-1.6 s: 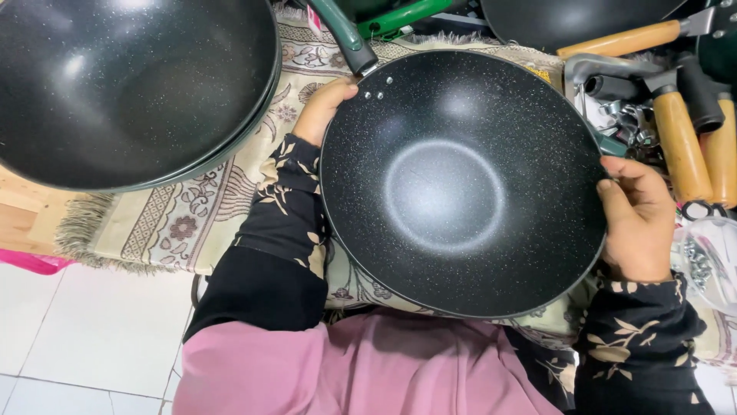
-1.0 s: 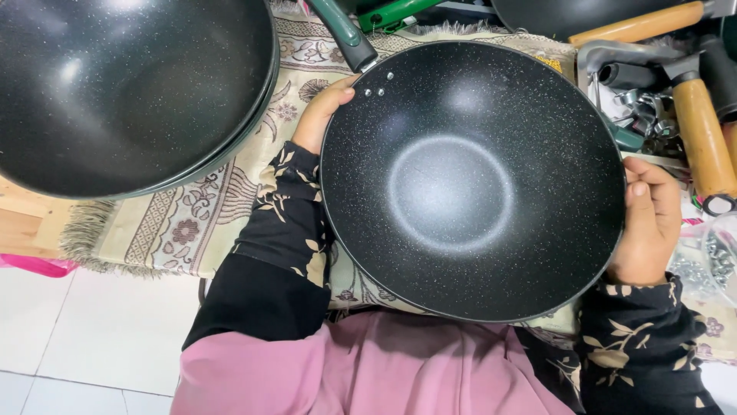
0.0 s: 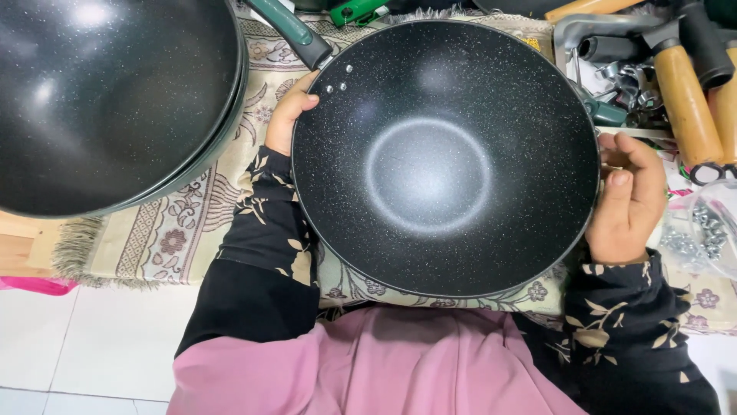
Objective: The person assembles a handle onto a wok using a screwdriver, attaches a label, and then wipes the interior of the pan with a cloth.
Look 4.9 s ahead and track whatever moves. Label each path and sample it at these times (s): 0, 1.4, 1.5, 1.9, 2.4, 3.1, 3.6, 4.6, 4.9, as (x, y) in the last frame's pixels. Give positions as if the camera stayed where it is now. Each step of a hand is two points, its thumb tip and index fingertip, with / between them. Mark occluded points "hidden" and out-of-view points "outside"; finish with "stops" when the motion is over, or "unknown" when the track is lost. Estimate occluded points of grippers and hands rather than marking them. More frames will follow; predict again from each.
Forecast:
black speckled wok with green handle: (443, 160) (438, 157) (438, 159) (440, 161) (406, 157) (414, 157) (432, 160) stops
left hand: (312, 102)/(335, 70) (314, 108)/(338, 73) (313, 110)/(338, 76) (295, 132)/(300, 98) (288, 144)/(297, 102) stops
right hand: (620, 171)/(622, 140) (567, 246)/(574, 226) (566, 248)/(573, 226) (565, 257)/(575, 231) (560, 254)/(572, 231) (586, 222)/(591, 202) (542, 260)/(554, 233) (529, 265)/(552, 229) (553, 251)/(557, 229)

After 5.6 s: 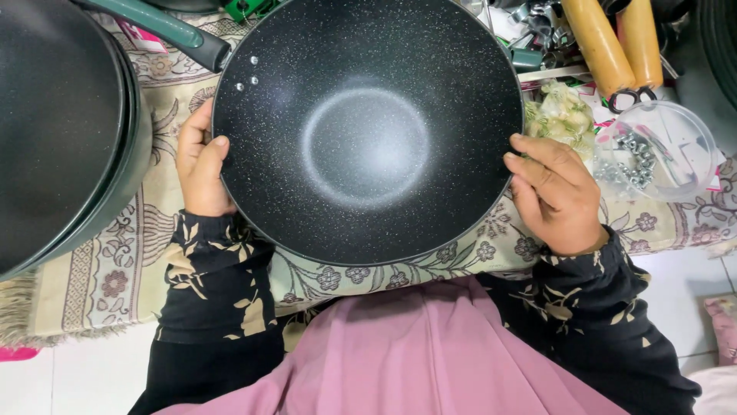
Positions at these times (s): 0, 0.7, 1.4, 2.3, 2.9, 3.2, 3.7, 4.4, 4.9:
black speckled wok with green handle: (367, 127) (369, 118) (390, 121) (387, 116) (392, 126) (389, 123) (405, 119) (410, 115) (403, 119)
crumpled green and white cloth: (560, 120) (560, 120) (560, 120) (560, 120) (560, 120) (560, 120) (597, 80) (586, 52) (389, 107)
left hand: (221, 138)/(210, 100) (218, 123)/(215, 90) (226, 65)/(246, 63) (238, 71)/(253, 67) (255, 71)/(283, 58) (261, 67)/(285, 59) stops
right hand: (514, 173)/(504, 157) (508, 167)/(506, 154) (521, 156)/(525, 125) (503, 191)/(501, 173) (618, 167)/(624, 150) (561, 179)/(577, 109) (590, 120)/(592, 119) (677, 64)/outside (464, 126)/(423, 108)

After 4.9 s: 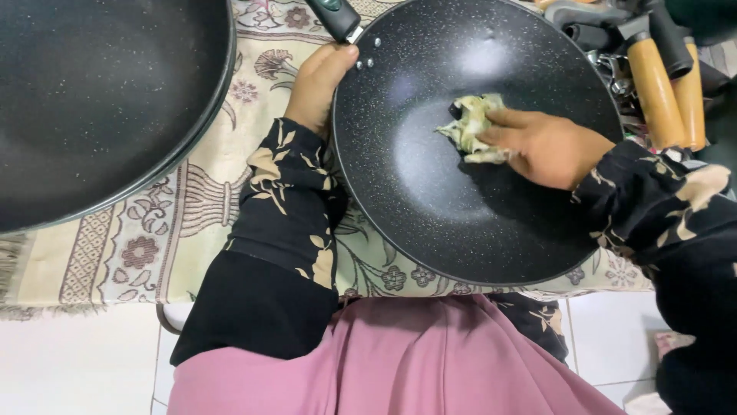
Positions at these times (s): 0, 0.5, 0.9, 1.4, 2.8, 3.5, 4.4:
crumpled green and white cloth: (476, 127) (411, 92) (407, 211) (521, 50) (457, 84) (404, 87) (406, 88)
left hand: (347, 54)/(361, 53) (342, 55)/(352, 58) (334, 54)/(345, 57) (348, 60)/(354, 60) (337, 54)/(345, 53) (336, 50)/(336, 55) (336, 50)/(338, 56)
right hand: (520, 158)/(484, 132) (443, 113)/(405, 95) (455, 233)/(415, 228) (530, 89)/(514, 72) (497, 113)/(447, 95) (428, 113)/(400, 98) (426, 116)/(401, 99)

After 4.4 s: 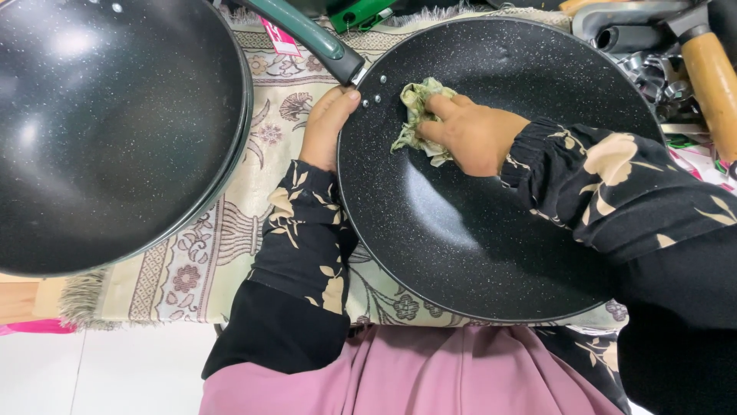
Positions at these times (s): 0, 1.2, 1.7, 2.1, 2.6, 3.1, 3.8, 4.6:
black speckled wok with green handle: (499, 169) (500, 169) (496, 167) (506, 173) (498, 179) (500, 181) (514, 187) (509, 181)
crumpled green and white cloth: (424, 119) (446, 263) (538, 77) (408, 83) (422, 267) (572, 75) (468, 64) (455, 64)
left hand: (353, 93)/(356, 97) (358, 96)/(368, 94) (357, 118)/(370, 93) (368, 117)/(381, 96) (366, 105)/(386, 84) (365, 122)/(384, 88) (374, 122)/(393, 90) (369, 120)/(391, 86)
right hand: (447, 143)/(423, 129) (484, 280)/(432, 255) (552, 107)/(524, 77) (424, 120)/(402, 76) (453, 292)/(403, 268) (575, 123)/(553, 91) (468, 107)/(445, 78) (464, 86)/(438, 51)

